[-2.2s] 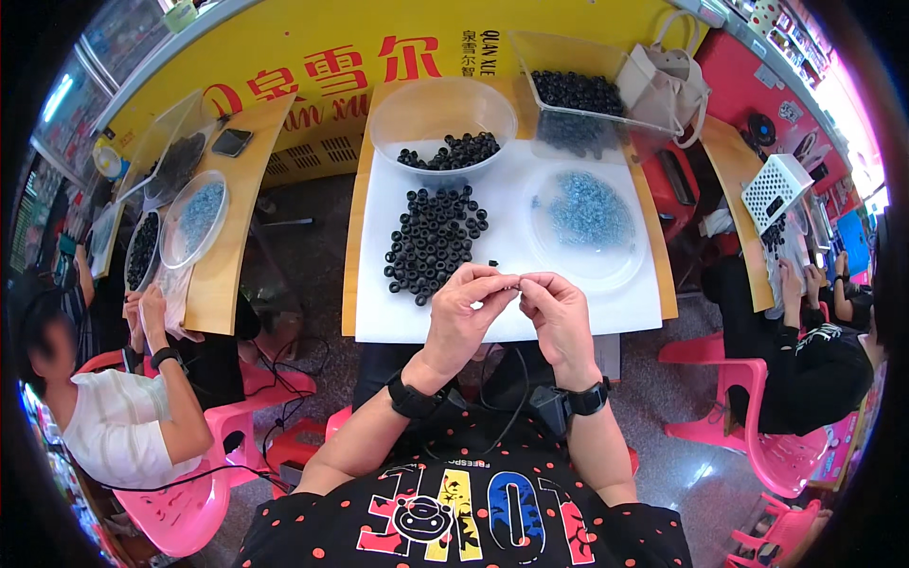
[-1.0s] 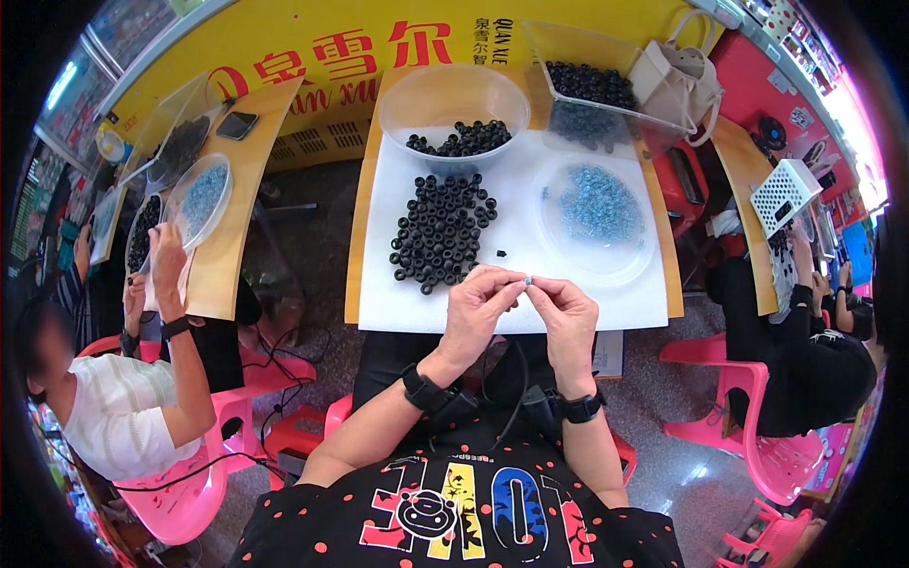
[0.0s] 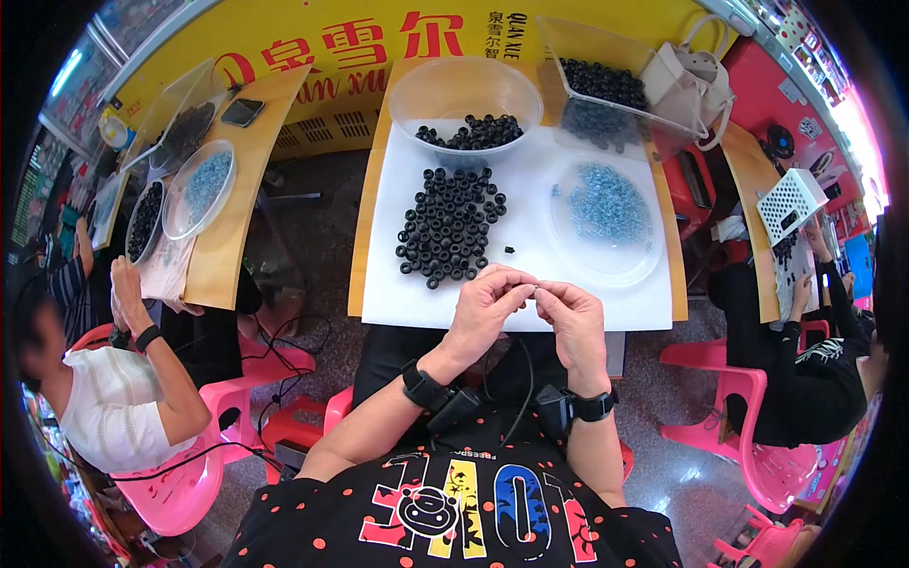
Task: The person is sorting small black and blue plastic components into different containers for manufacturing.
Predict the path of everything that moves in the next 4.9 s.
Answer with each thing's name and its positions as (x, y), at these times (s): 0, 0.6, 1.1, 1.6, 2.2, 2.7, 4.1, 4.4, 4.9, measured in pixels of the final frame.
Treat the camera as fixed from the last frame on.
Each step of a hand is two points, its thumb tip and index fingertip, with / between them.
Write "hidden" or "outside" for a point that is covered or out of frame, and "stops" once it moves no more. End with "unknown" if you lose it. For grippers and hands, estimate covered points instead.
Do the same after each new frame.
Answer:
left hand: (528, 288)/(535, 283) (530, 294)/(536, 288) (530, 297)/(539, 282) (534, 303)/(543, 291) (523, 298)/(531, 292) (523, 297)/(529, 288) (525, 297)/(529, 291) (519, 292)/(526, 294) (518, 294)/(524, 304)
right hand: (541, 293)/(537, 286) (547, 293)/(538, 289) (549, 295)/(551, 284) (551, 295)/(549, 287) (540, 302)/(541, 291) (537, 295)/(543, 292) (536, 302)/(537, 291) (533, 306)/(539, 291) (532, 309)/(538, 299)

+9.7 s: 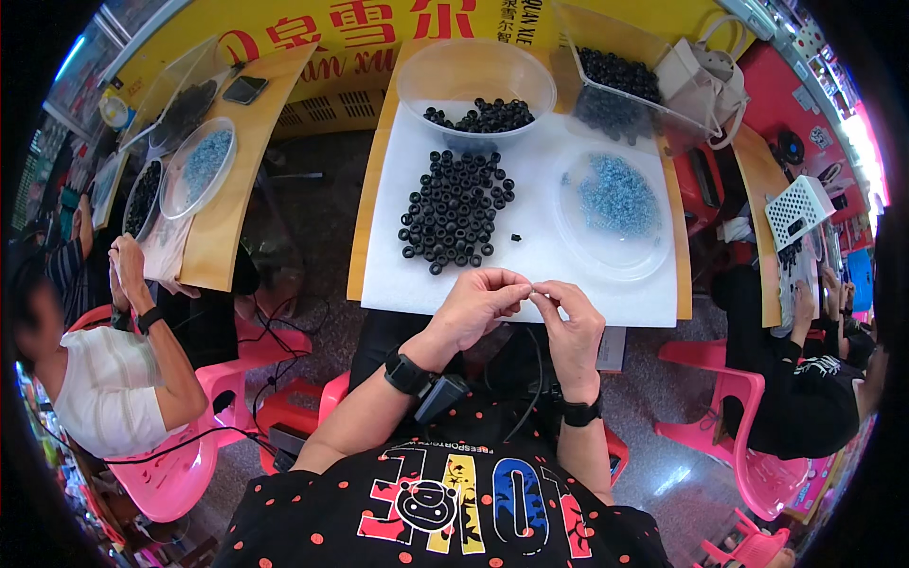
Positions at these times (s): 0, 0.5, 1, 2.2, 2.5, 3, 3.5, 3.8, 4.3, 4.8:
small translucent blue plastic insert: (533, 291) (533, 290) hidden (536, 286) (526, 276) (503, 259) (526, 278) (528, 280) (514, 263) (526, 274)
small translucent blue plastic insert: hidden hidden hidden (542, 287) (544, 282) (532, 253) stops
left hand: (524, 287)/(529, 288) (526, 286)/(531, 289) (527, 285)/(532, 291) (529, 285)/(530, 286) (520, 269)/(522, 272) (493, 255)/(501, 255) (516, 276)/(523, 272) (520, 279)/(526, 277) (507, 264)/(514, 264) (513, 271)/(521, 277)
right hand: (538, 297)/(542, 285) (535, 301)/(541, 291) (540, 298)/(543, 287) (542, 295)/(544, 289) (544, 291)/(548, 282) (539, 259)/(538, 248) (548, 279)/(525, 285) (538, 285)/(527, 288) (542, 283)/(549, 274) (534, 293)/(541, 276)

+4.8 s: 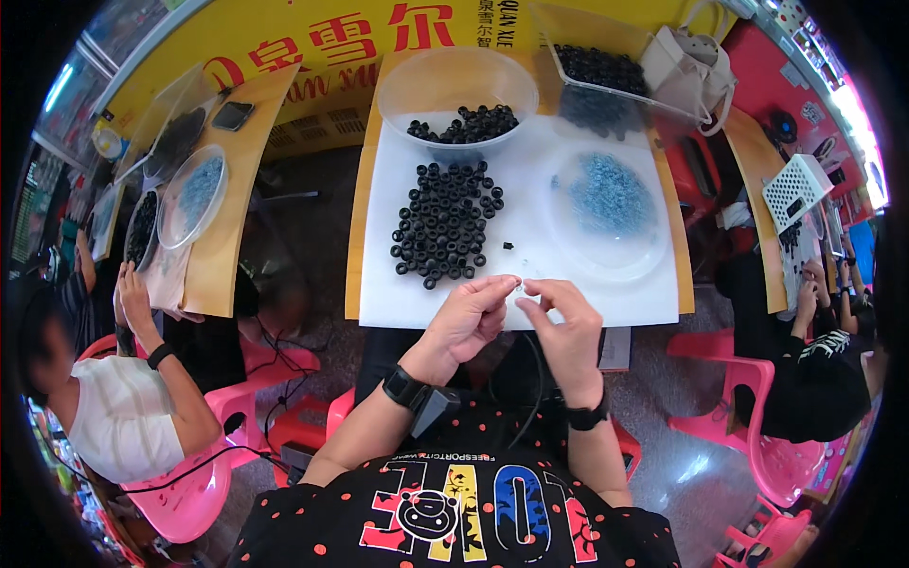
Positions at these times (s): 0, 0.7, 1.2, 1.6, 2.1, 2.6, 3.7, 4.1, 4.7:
small translucent blue plastic insert: (520, 283) (550, 300) (534, 299) (514, 301) hidden hidden hidden hidden hidden
black plastic ring: hidden (511, 298) (506, 296) (506, 304) (493, 302) (479, 287) (492, 294) (491, 301) (490, 329)
small black plastic plug: (507, 246) (507, 246) (507, 246) (507, 246) (507, 246) (508, 245) (498, 299) (496, 305) hidden
left hand: (507, 280)/(516, 285) (503, 294)/(524, 283) (499, 294)/(516, 282) (495, 306)/(505, 286) (481, 299)/(490, 289) (465, 288)/(475, 276) (479, 295)/(485, 283) (479, 299)/(488, 288) (479, 325)/(488, 307)
right hand: (529, 301)/(535, 284) (559, 306)/(558, 292) (543, 305)/(541, 292) (527, 306)/(522, 297) (502, 315)/(498, 294) (517, 252)/(512, 240) (503, 309)/(504, 295) (497, 317)/(502, 300) (485, 343)/(479, 318)

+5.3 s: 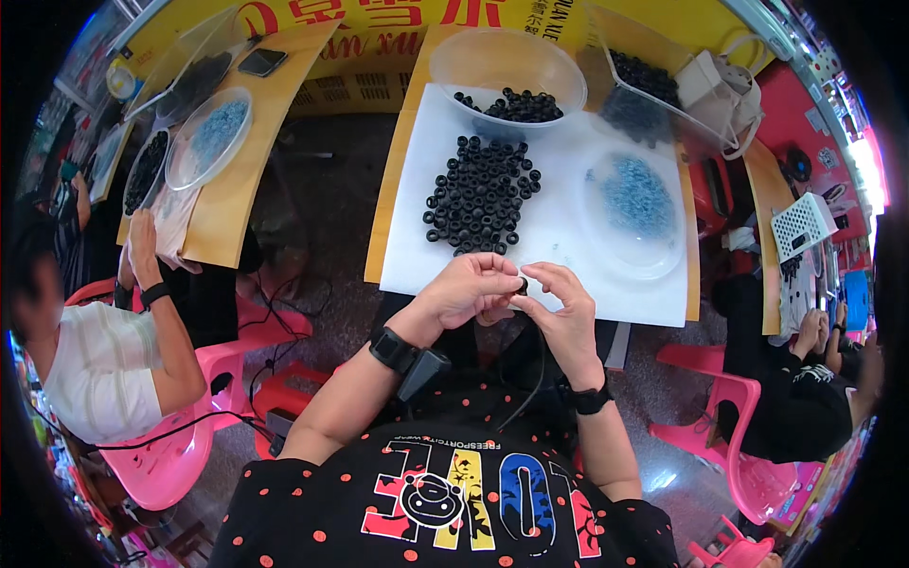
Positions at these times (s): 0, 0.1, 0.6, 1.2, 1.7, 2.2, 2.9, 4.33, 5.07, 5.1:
black plastic ring: (521, 285) (527, 280) hidden hidden (622, 172) hidden hidden hidden hidden hidden
black plastic ring: hidden hidden hidden hidden hidden hidden (553, 228) (530, 275) (507, 290) (506, 289)
left hand: (513, 281)/(518, 274) (520, 277)/(522, 269) (517, 284)/(526, 275) (515, 283)/(523, 276) (512, 275)/(515, 260) (515, 275)/(518, 272) (518, 241)/(521, 220) (518, 277)/(525, 264) (494, 290)/(508, 279) (493, 289)/(506, 277)
right hand: (523, 298)/(528, 266) (528, 295)/(534, 265) (536, 283)/(537, 270) (531, 282)/(534, 274) (633, 178)/(627, 165) (596, 145)/(593, 142) (561, 229)/(549, 219) (547, 284)/(549, 275) (535, 252)/(528, 257) (544, 233)/(538, 239)

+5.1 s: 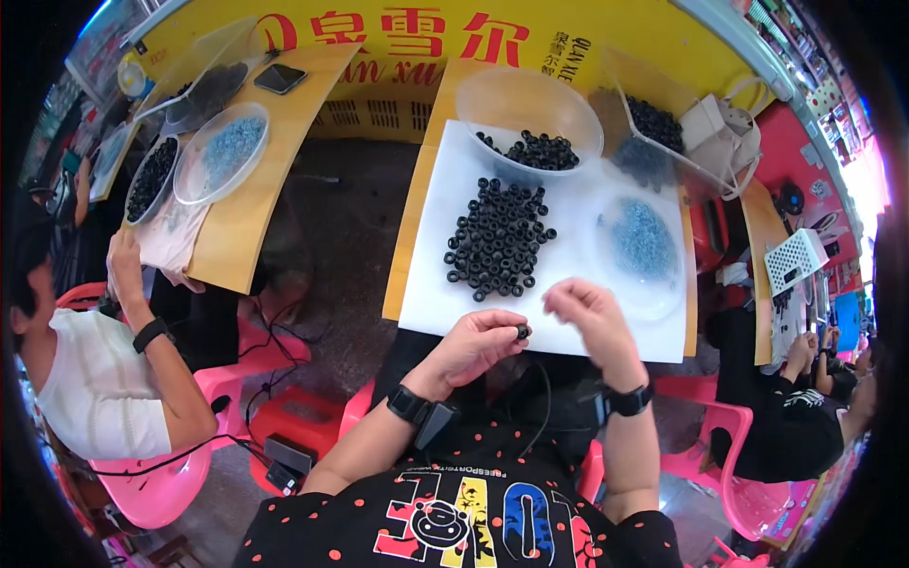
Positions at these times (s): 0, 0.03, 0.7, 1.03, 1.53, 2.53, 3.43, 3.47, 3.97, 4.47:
black plastic ring: (523, 331) (521, 330) (438, 294) (435, 291) (437, 291) (466, 293) (534, 344) (533, 344) (534, 347) (532, 365)
small black plastic plug: hidden hidden hidden hidden hidden (567, 180) (538, 348) (537, 348) hidden hidden
left hand: (511, 330)/(523, 320) (510, 329)/(522, 318) (424, 296)/(440, 282) (424, 291)/(437, 279) (426, 292)/(437, 280) (453, 295)/(461, 284) (521, 341)/(530, 329) (521, 341)/(530, 330) (524, 344)/(535, 332) (524, 360)/(537, 340)
right hand: (554, 296)/(546, 301) (563, 279)/(556, 284) (566, 135)/(561, 136) (533, 150)/(526, 147) (521, 159)/(509, 153) (576, 185)/(570, 178) (545, 356)/(549, 345) (544, 356)/(549, 345) (536, 364)/(544, 352) (527, 378)/(531, 352)

